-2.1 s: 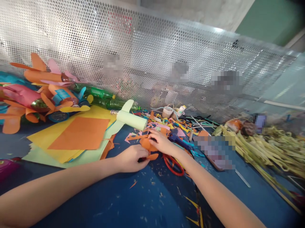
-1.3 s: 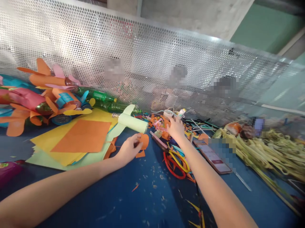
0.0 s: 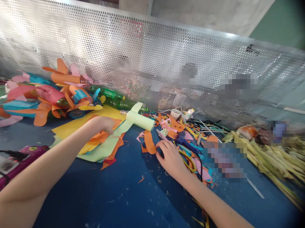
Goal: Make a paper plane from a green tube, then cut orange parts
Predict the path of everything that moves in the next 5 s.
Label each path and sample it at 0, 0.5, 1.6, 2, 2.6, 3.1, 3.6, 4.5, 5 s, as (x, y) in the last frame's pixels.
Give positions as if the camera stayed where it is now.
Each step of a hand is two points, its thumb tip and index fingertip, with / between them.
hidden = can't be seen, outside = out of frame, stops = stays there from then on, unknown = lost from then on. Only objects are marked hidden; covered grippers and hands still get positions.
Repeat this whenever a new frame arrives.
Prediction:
orange paper sheet: (99, 136) (111, 138) (159, 196) (156, 197) (150, 186) (149, 174) (150, 157) (150, 153) (149, 152)
orange paper wing cutout: (149, 142) (149, 142) (149, 142) (144, 148) (162, 132) stops
left hand: (115, 132)/(109, 131) (131, 123)/(131, 127) (149, 142)/(148, 135) (146, 143)/(151, 137) (159, 132)/(163, 125) (164, 161)/(161, 152) (149, 180)/(150, 181) (141, 171)/(139, 172) (135, 158)/(132, 159)
right hand: (158, 150)/(156, 149) (158, 148)/(159, 141) (169, 183)/(160, 177) (166, 184)/(158, 179) (160, 168)/(158, 167) (163, 153)/(161, 148) (164, 153)/(163, 156) (160, 176)/(159, 173) (163, 168)/(163, 165)

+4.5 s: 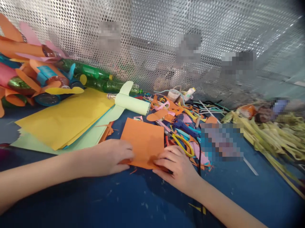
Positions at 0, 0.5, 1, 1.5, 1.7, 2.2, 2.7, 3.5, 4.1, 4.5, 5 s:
left hand: (132, 166)/(130, 166) (125, 150)/(122, 151) (126, 149)/(128, 147) (143, 203)/(154, 170) (144, 203)/(154, 169) (146, 205)/(140, 165) (138, 187)/(124, 157) (137, 194)/(138, 158) (135, 197)/(142, 160) (135, 196)/(138, 159) (135, 192)/(124, 157)
right hand: (155, 168)/(154, 165) (159, 157)/(159, 155) (157, 156)/(155, 157) (157, 156)/(155, 158) (157, 156)/(156, 158) (158, 156)/(156, 158) (158, 157)/(156, 158) (159, 164)/(148, 162) (172, 172)/(171, 178) (157, 171)/(147, 165) (156, 170)/(148, 165)

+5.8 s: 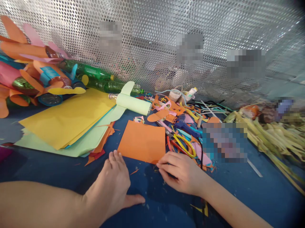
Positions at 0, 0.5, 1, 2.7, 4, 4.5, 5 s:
orange paper sheet: (142, 142) (142, 141) (141, 142) (156, 138) (152, 129) (149, 116) (137, 98)
red and yellow scissors: (180, 144) (180, 144) (180, 144) hidden (182, 148) (192, 130) (188, 136)
left hand: (137, 196)/(121, 156) (139, 194)/(131, 156) (137, 194)/(139, 160) (147, 129)/(151, 129) (142, 122)/(146, 123) (137, 113)/(141, 111) (127, 100)/(129, 95)
right hand: (162, 170)/(159, 172) (150, 176)/(140, 159) (161, 173)/(157, 169) unknown

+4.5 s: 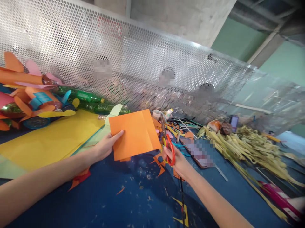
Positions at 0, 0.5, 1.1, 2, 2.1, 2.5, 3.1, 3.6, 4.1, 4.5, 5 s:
orange paper sheet: (134, 134) (124, 120) (130, 125) (130, 125) (130, 126) (130, 126) (130, 126) (130, 127) (130, 126) (133, 129) (136, 133)
red and yellow scissors: (168, 144) (165, 150) (161, 157) (161, 157) (161, 157) (161, 156) (160, 155) (160, 155) (160, 155) (162, 156) (163, 156)
left hand: (124, 132)/(127, 130) (116, 122)/(118, 118) (120, 126)/(123, 123) (120, 126)/(122, 123) (120, 126)/(123, 123) (120, 126)/(123, 123) (121, 126)/(123, 123) (121, 126)/(123, 123) (121, 126)/(123, 124) (123, 128)/(125, 125) (126, 131)/(128, 128)

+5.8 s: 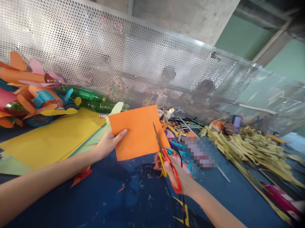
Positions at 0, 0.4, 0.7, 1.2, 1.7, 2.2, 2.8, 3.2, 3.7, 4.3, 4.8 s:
orange paper sheet: (138, 132) (137, 133) (138, 133) (137, 133) (137, 132) (136, 132) (138, 135) (139, 140) (140, 143) stops
left hand: (128, 131)/(130, 128) (127, 131)/(130, 129) (127, 131)/(130, 129) (126, 131)/(130, 128) (126, 130)/(129, 127) (125, 130)/(129, 127) (128, 132)/(131, 130) (130, 136)/(134, 134) (132, 138)/(135, 135) stops
right hand: (162, 161)/(157, 163) (161, 161)/(158, 165) (161, 160)/(158, 164) (162, 159)/(158, 166) (160, 160)/(160, 167) (159, 159)/(161, 167) (164, 161)/(158, 167) (163, 161)/(158, 167) (164, 161)/(158, 162) (164, 159)/(162, 165) (161, 158)/(157, 163)

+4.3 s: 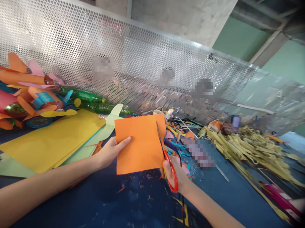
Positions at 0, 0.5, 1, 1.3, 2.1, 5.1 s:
orange paper sheet: (140, 144) (139, 144) (139, 144) (140, 148) (141, 151) (90, 118)
left hand: (131, 138)/(135, 136) (131, 138)/(135, 136) (131, 139)/(134, 137) (132, 141)/(136, 139) (134, 144)/(137, 142) (88, 109)/(66, 95)
right hand: (163, 159)/(161, 166) (160, 158)/(157, 163) (161, 160)/(158, 167) (164, 161)/(164, 168) (164, 158)/(165, 165) (169, 155)/(175, 155)

